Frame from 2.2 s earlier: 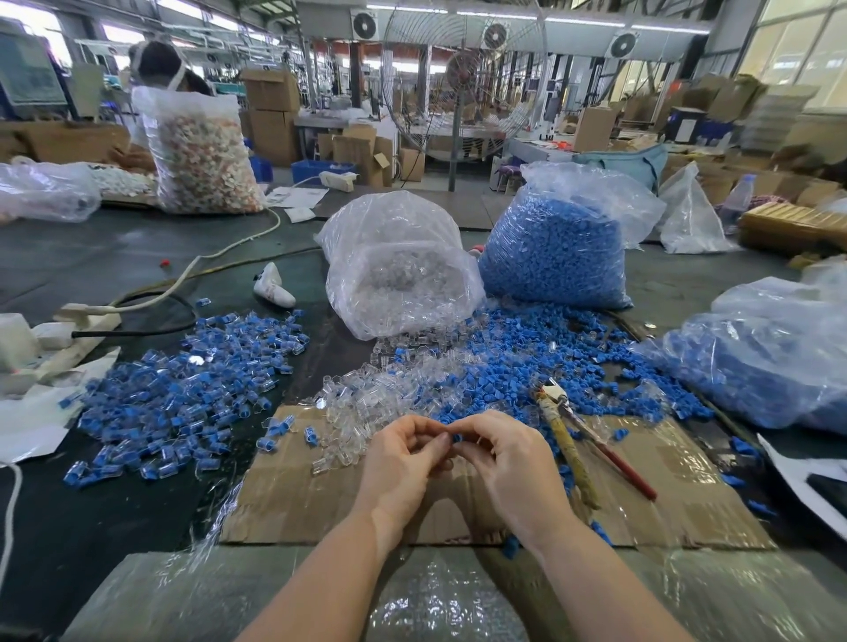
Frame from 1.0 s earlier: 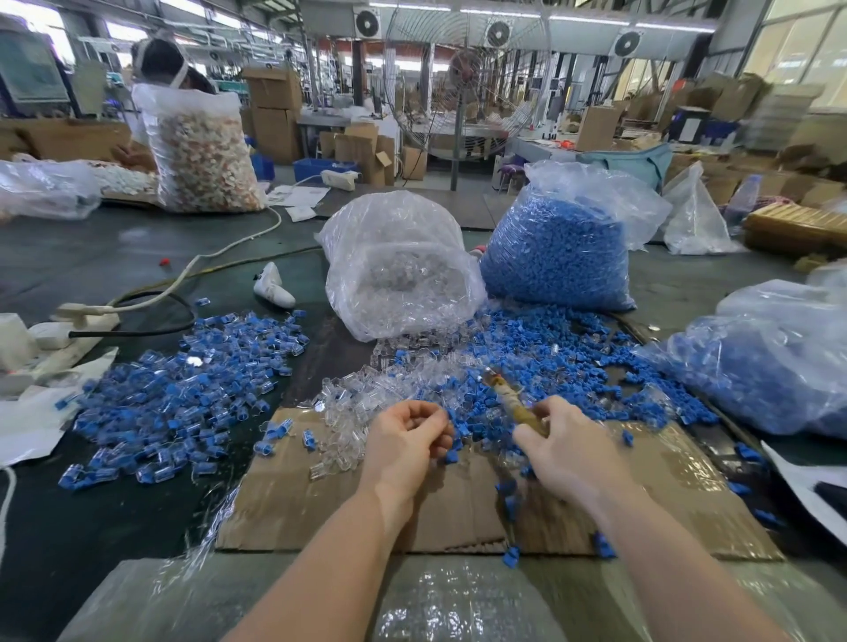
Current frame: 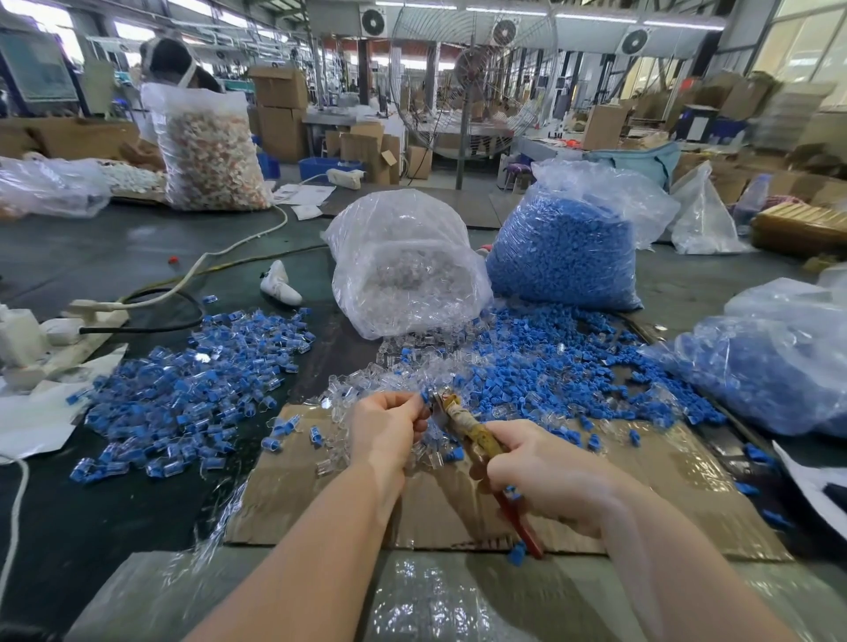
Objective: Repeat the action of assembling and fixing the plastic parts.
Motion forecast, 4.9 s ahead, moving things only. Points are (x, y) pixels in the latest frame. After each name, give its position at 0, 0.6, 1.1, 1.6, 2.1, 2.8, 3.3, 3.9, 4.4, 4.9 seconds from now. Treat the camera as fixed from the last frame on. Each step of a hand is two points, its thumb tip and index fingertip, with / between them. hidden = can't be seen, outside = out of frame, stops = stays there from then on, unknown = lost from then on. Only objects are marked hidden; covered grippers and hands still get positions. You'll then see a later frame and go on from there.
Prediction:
pliers with red and yellow handles: (480, 441) (481, 445) (522, 420) (579, 432) (574, 426) (591, 436) stops
left hand: (416, 397)/(420, 399) (418, 401)/(421, 401) (366, 392)/(370, 395) (300, 414)/(299, 406) (403, 428)/(396, 388) (505, 496)/(474, 409) (538, 550)/(545, 497) (504, 465)/(495, 464) (462, 435)/(465, 427) (461, 443)/(462, 424)
right hand: (493, 476)/(471, 468) (492, 469)/(486, 472) (497, 433)/(513, 417) (550, 434)/(587, 424) (554, 422)/(585, 398) (531, 438)/(535, 392) (543, 445)/(541, 397) (529, 443)/(516, 416) (477, 460)/(489, 450) (492, 458)/(486, 451)

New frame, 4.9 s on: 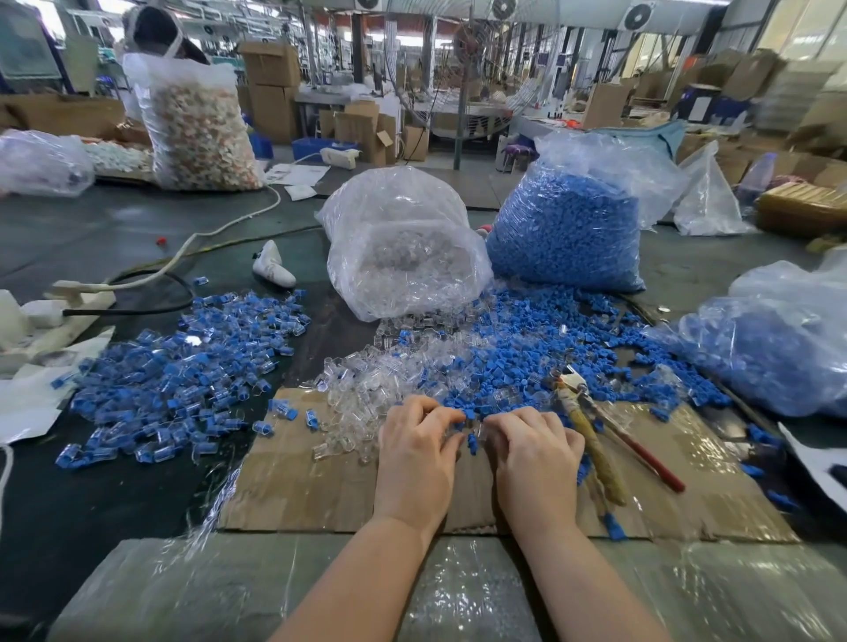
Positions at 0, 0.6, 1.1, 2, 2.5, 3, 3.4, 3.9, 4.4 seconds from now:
pliers with red and yellow handles: (593, 418) (593, 418) (593, 418) (593, 418) (593, 418) (593, 418) (593, 418) (593, 418) (580, 403)
left hand: (462, 426)/(463, 406) (481, 437)/(486, 426) (443, 431)/(459, 409) (443, 425)/(457, 408) (457, 430)/(464, 425) (455, 431)/(467, 427) (460, 434)/(465, 428) (459, 434)/(463, 430) (456, 429)/(457, 424)
right hand: (494, 441)/(487, 434) (487, 430)/(484, 441) (494, 437)/(478, 432) (483, 438)/(479, 430) (476, 439)/(469, 431) (473, 445)/(466, 429) (471, 444)/(465, 430) (469, 440)/(460, 433) (563, 408)/(608, 394)

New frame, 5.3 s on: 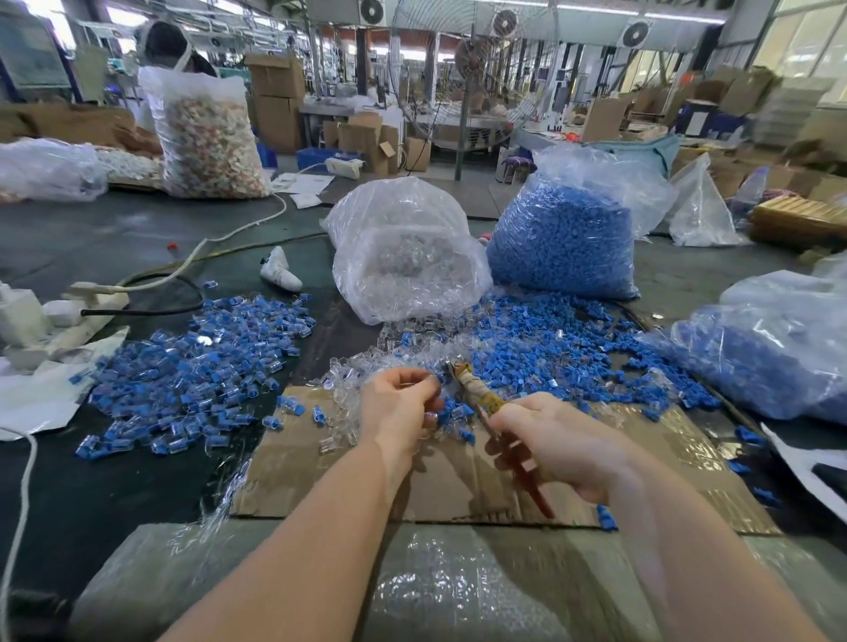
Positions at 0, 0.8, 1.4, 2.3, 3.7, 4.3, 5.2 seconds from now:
pliers with red and yellow handles: (490, 408) (477, 418) (481, 419) (483, 419) (561, 409) stops
left hand: (435, 379)/(433, 377) (417, 378)/(417, 377) (417, 383)/(419, 380) (419, 381)/(421, 375) (448, 420)/(443, 405) (447, 420)/(446, 409) (441, 427)/(444, 414)
right hand: (487, 421)/(488, 436) (487, 448)/(471, 436) (492, 462)/(473, 444) (483, 459)/(472, 445) (472, 422)/(477, 416) (477, 433)/(472, 433) (460, 433)/(467, 440)

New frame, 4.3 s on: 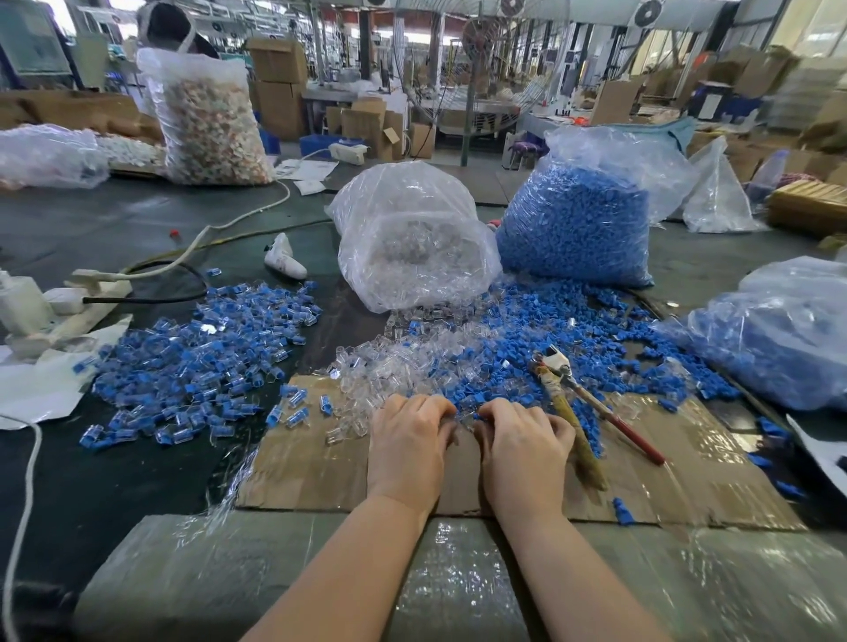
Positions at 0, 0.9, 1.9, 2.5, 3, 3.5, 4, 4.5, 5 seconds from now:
left hand: (457, 410)/(457, 399) (451, 418)/(455, 404) (452, 415)/(458, 414) (455, 419)/(465, 416) (454, 419)/(456, 415) stops
right hand: (488, 424)/(483, 423) (471, 424)/(478, 431) (473, 416)/(476, 429) (468, 423)/(470, 434) (460, 427)/(459, 419) (454, 428)/(456, 423) (449, 430)/(458, 422) (508, 411)/(514, 385) (558, 411)/(605, 403)

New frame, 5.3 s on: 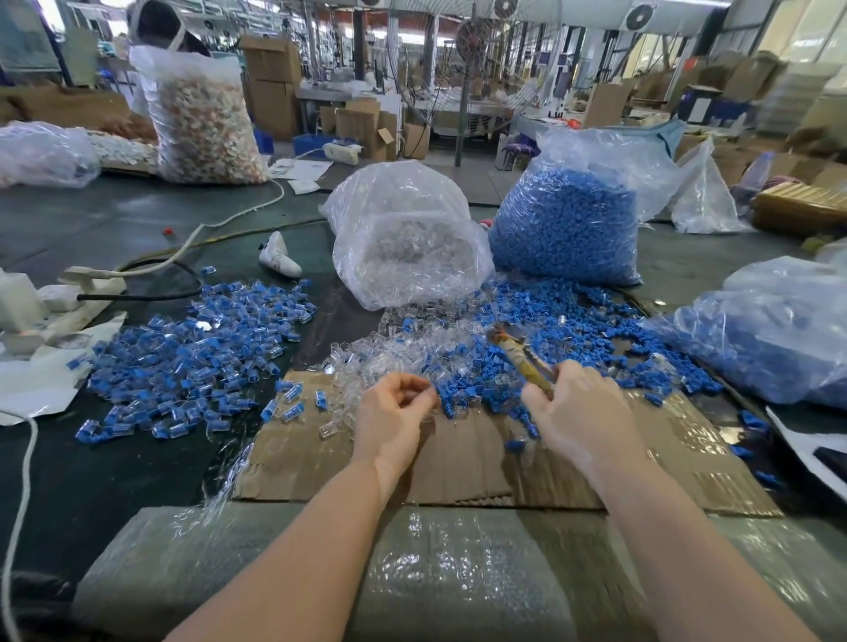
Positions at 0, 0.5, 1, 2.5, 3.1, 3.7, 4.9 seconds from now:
pliers with red and yellow handles: (536, 372) (482, 396) (480, 397) (480, 405) (493, 386) (549, 398) (559, 394)
left hand: (435, 389)/(435, 384) (417, 358)/(420, 358) (410, 355)/(415, 359) (415, 366)/(421, 366) (404, 357)/(408, 360) (290, 377)/(293, 363) (435, 404)/(434, 380)
right hand: (528, 376)/(552, 393) (483, 428)/(482, 426) (491, 438)/(466, 414) (497, 447)/(465, 425) (498, 431)/(472, 385) (531, 403)/(565, 371) (468, 417)/(458, 401)

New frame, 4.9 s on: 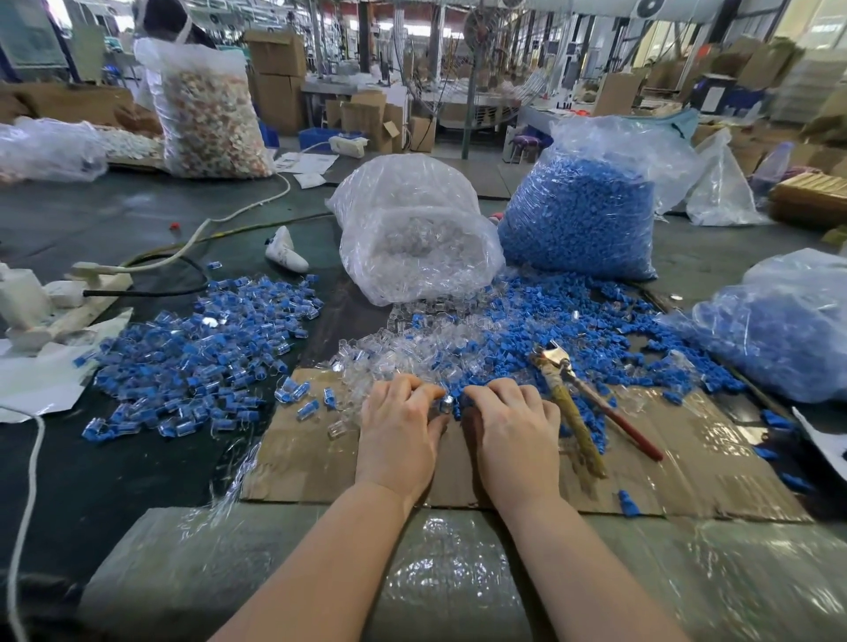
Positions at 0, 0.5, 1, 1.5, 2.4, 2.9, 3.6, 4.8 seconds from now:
left hand: (446, 403)/(445, 377) (441, 407)/(437, 379) (445, 414)/(445, 401) (441, 411)/(444, 379) (438, 409)/(447, 400) (445, 408)/(450, 399) (444, 409)/(449, 398) (444, 411)/(447, 406)
right hand: (481, 416)/(470, 399) (484, 423)/(480, 419) (483, 431)/(477, 423) (476, 425)/(471, 409) (465, 417)/(469, 417) (464, 417)/(473, 421) (470, 425)/(465, 420) (477, 406)/(471, 400)

